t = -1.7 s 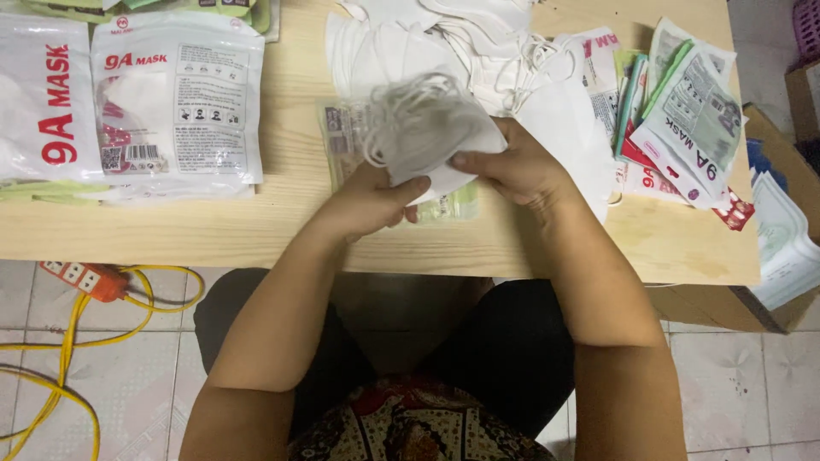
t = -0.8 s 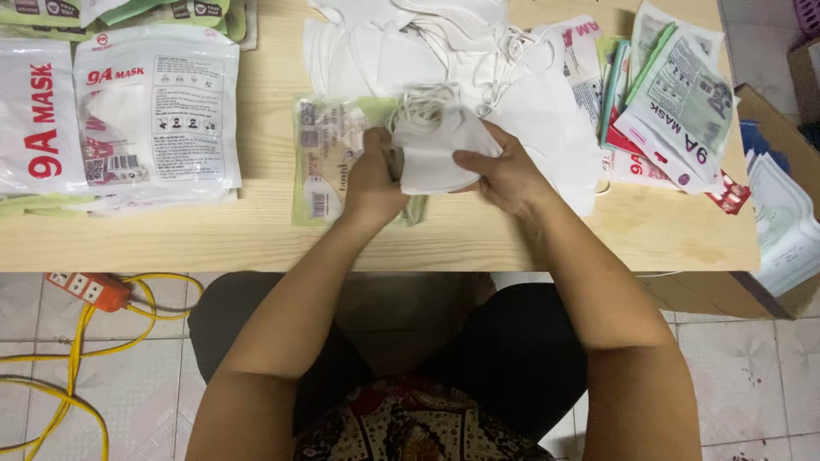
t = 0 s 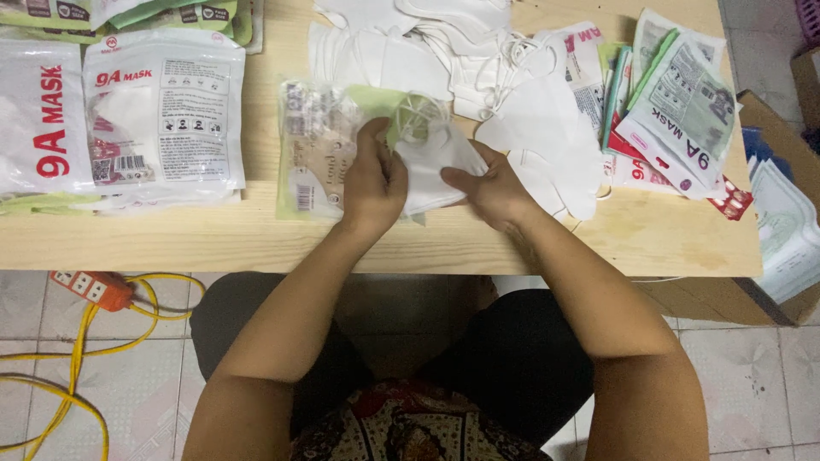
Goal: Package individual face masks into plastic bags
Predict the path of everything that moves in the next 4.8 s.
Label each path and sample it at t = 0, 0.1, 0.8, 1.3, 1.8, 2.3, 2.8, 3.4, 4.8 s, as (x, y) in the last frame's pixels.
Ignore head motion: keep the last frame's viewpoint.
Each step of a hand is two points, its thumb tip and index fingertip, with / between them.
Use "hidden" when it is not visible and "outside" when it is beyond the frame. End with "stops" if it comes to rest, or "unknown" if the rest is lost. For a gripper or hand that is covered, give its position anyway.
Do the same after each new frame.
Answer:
stack of white face masks: (436, 154) (442, 150) (431, 157) (428, 154) (433, 157) (432, 174) (381, 171) (404, 244) (421, 171)
green and clear plastic mask bag: (352, 151) (353, 156) (368, 166) (344, 171) (337, 169) (358, 171) (385, 164) (417, 229) (430, 134)
left hand: (392, 158)/(384, 121) (399, 164)/(392, 129) (405, 170)/(400, 159) (376, 154)/(366, 127) (404, 174)/(397, 131) (419, 188)/(418, 139) (446, 203)/(458, 156) (427, 191)/(396, 140) (377, 150)/(372, 135)
right hand: (438, 170)/(443, 145) (448, 160)/(455, 135) (440, 168)/(443, 147) (445, 169)/(449, 148) (428, 170)/(438, 156) (424, 202)/(423, 175) (418, 194)/(415, 178) (442, 154)/(443, 143) (469, 102)/(467, 85)

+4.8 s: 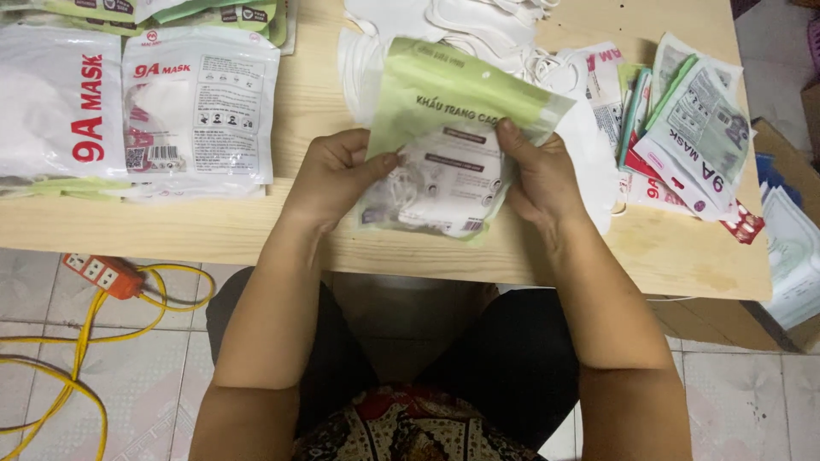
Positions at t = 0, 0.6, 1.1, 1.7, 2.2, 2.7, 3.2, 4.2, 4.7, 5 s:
stack of white face masks: (442, 179) (446, 133) outside (78, 106) stops
green and clear plastic mask bag: (455, 143) (457, 98) outside (92, 104) stops
bunch of white face masks: hidden hidden hidden hidden (545, 129) (548, 131) (433, 196) (391, 142) (418, 194) (440, 207)
white folded face mask: hidden hidden hidden hidden hidden hidden hidden (528, 141) (447, 211) (446, 208)
left hand: (404, 156)/(399, 142) (420, 158)/(408, 144) outside outside (424, 140)/(413, 109) (413, 166)/(415, 152) (425, 168)/(434, 159) (365, 121)/(384, 104) (406, 146)/(427, 154) (419, 157)/(436, 169)
right hand: (497, 115)/(495, 98) (509, 100)/(497, 92) (491, 119)/(477, 109) (499, 129)/(494, 117) (579, 152)/(590, 129) (575, 128)/(591, 114) (455, 184)/(450, 167) (539, 133)/(531, 122) (459, 168)/(454, 155) (451, 164)/(449, 156)

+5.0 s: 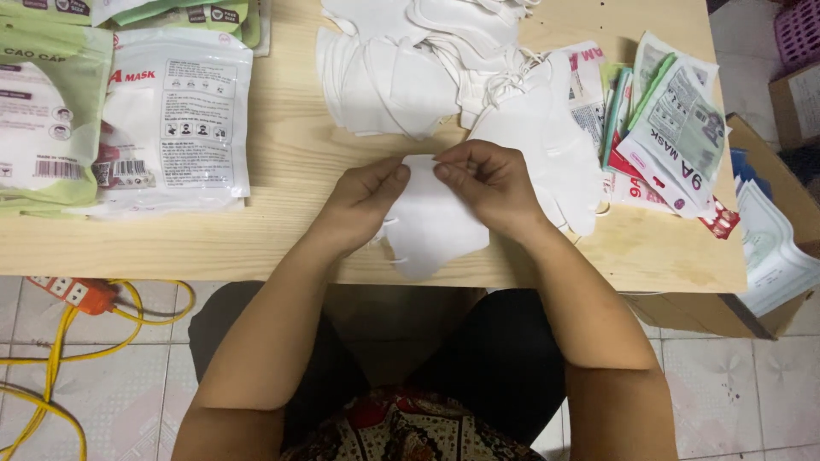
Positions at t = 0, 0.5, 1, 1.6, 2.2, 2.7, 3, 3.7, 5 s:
bunch of white face masks: (429, 215) (414, 195) (392, 176) (378, 157) (417, 213) (417, 221) (413, 221) (415, 221) (384, 172)
white folded face mask: hidden (533, 124) (518, 131) (493, 165) (427, 221) (422, 225) (416, 226) (418, 224) hidden
left hand: (407, 167)/(425, 178) (396, 158)/(405, 145) (353, 145)/(371, 132) (354, 139)/(370, 120) (401, 170)/(416, 170) (413, 167)/(427, 181) (412, 164)/(425, 177) (411, 173)/(424, 181) (362, 143)/(377, 129)
right hand: (440, 172)/(438, 163) (455, 148)/(450, 143) (471, 173)/(475, 153) (527, 115)/(533, 102) (443, 191)/(446, 161) (430, 183)/(440, 168) (422, 186)/(423, 165) (429, 180)/(432, 173) (511, 144)/(501, 138)

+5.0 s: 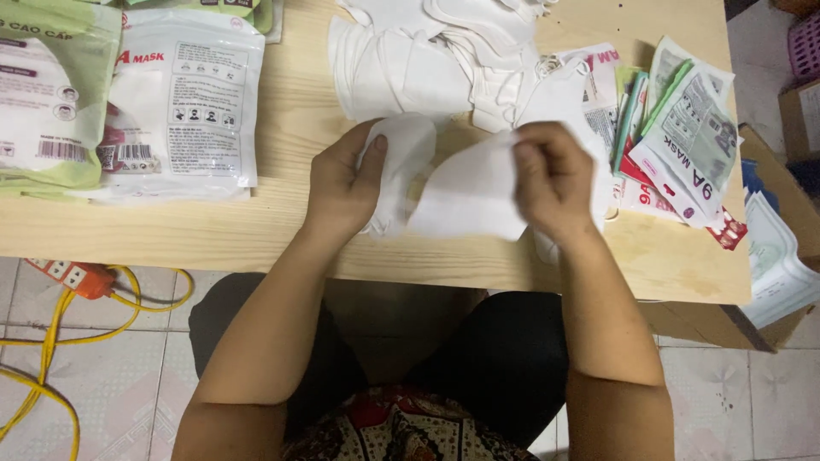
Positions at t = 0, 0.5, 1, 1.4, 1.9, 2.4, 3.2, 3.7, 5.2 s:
bunch of white face masks: (397, 166) (426, 211) (412, 191) (411, 192) (402, 183) (425, 208) (413, 190) (412, 191) (406, 184)
white folded face mask: (474, 192) (432, 215) hidden hidden hidden hidden hidden hidden hidden
white folded face mask: hidden (552, 113) (552, 106) (550, 105) (544, 121) (431, 212) hidden hidden hidden
left hand: (377, 136)/(392, 122) (415, 152)/(431, 162) (391, 146)/(402, 135) (393, 147)/(404, 138) (386, 145)/(396, 132) (408, 160)/(423, 153) (393, 148)/(400, 137) (394, 151)/(403, 142) (386, 145)/(394, 133)
right hand: (528, 144)/(519, 137) (443, 167)/(437, 158) (520, 143)/(531, 120) (522, 135)/(523, 131) (593, 103)/(588, 100) (443, 157)/(441, 148) (521, 146)/(526, 126) (530, 141)/(534, 136) (605, 114)/(599, 110)

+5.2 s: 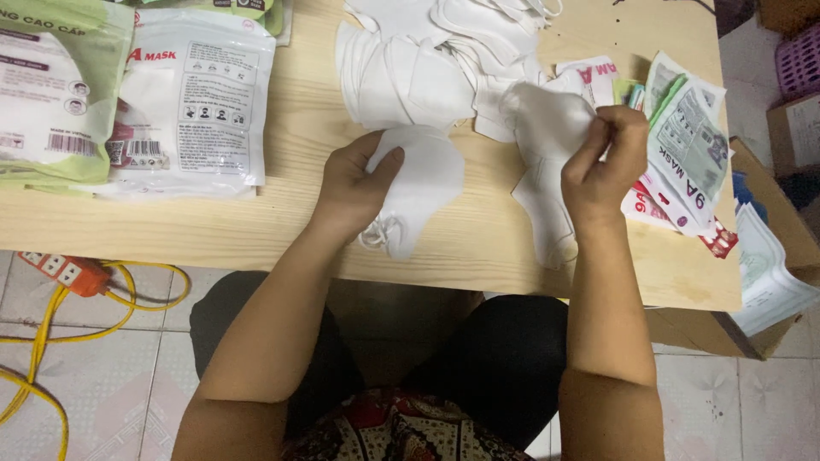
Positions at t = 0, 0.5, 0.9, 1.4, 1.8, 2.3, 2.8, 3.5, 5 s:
bunch of white face masks: (413, 186) (424, 205) (422, 212) (414, 199) (413, 197) (427, 207) (426, 205) (418, 194) (408, 188)
white folded face mask: (548, 125) (444, 210) (432, 216) hidden hidden hidden hidden hidden hidden
white folded face mask: hidden (552, 119) (552, 119) (547, 113) (540, 125) (451, 213) hidden hidden hidden
left hand: (394, 146)/(402, 135) (404, 153)/(414, 144) (419, 165)/(423, 156) (406, 161)/(411, 146) (405, 160)/(408, 145) (411, 158)/(417, 149) (423, 168)/(423, 159) (403, 156)/(408, 148) (392, 157)/(401, 143)
right hand: (607, 122)/(601, 118) (466, 155)/(458, 152) (452, 159)/(446, 155) (524, 149)/(528, 140) (563, 127)/(563, 124) (458, 171)/(465, 161) (470, 153)/(471, 146) (552, 190)/(559, 151) (458, 115)/(459, 91)

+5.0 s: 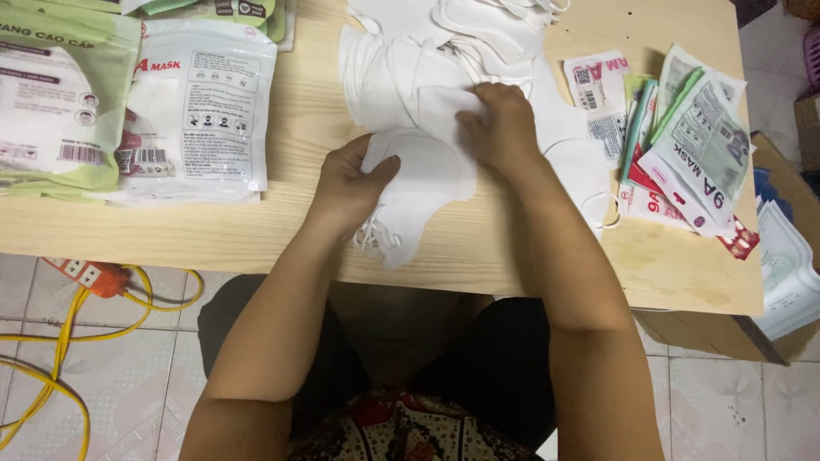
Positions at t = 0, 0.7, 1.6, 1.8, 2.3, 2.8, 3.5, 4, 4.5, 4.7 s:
bunch of white face masks: (413, 190) (424, 192) (415, 186) (417, 188) (415, 188) (422, 198) (414, 192) (434, 202) (438, 177) (442, 190)
white folded face mask: (448, 115) (444, 197) hidden hidden hidden hidden hidden hidden hidden hidden
white folded face mask: hidden (571, 203) (571, 203) (567, 220) (577, 227) (494, 251) hidden hidden hidden hidden
left hand: (396, 159)/(405, 145) (395, 143)/(396, 129) (396, 147)/(395, 134) (397, 149)/(398, 137) (398, 149)/(400, 139) (403, 153)/(405, 139) (401, 162)/(390, 129) (378, 123)/(400, 129) (371, 123)/(404, 152) (389, 126)/(408, 154)
right hand: (464, 115)/(465, 90) (436, 159)/(442, 152) (560, 192)/(540, 156) (558, 188)/(542, 157) (563, 174)/(562, 147) (508, 182)/(499, 146) (464, 172)/(446, 142) (448, 205)/(447, 172) (452, 190)/(445, 182) (452, 184)/(446, 175)

